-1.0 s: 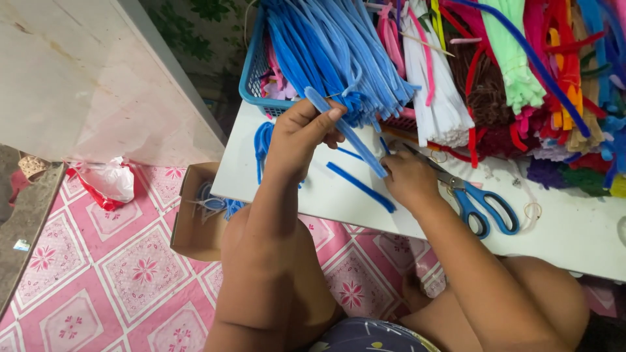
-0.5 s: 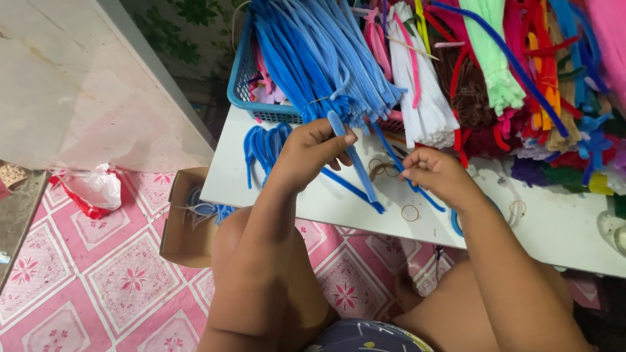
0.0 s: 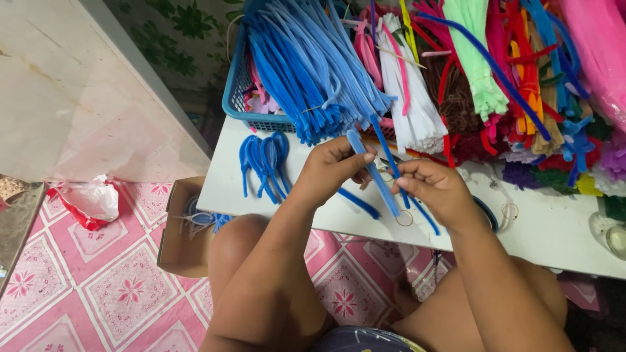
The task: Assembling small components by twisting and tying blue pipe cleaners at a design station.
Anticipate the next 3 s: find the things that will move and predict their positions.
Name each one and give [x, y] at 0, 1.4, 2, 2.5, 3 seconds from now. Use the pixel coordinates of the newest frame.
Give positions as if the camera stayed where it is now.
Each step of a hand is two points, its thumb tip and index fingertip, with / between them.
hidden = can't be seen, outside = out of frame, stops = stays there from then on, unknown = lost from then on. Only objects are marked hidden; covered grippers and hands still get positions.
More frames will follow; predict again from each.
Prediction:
light blue pipe cleaner: [374, 172] [359, 165] [385, 180] hidden hidden
dark blue pipe cleaner: [391, 162] [365, 164] [389, 179] [396, 192] [403, 205]
left hand: [371, 158]/[373, 156] [353, 149]/[355, 146] [375, 165]/[375, 160] [389, 216]/[388, 217] [392, 204]/[395, 211]
right hand: [400, 184]/[395, 173] [397, 202]/[391, 191] [387, 189]/[387, 198] [409, 222]/[406, 229] [415, 208]/[414, 209]

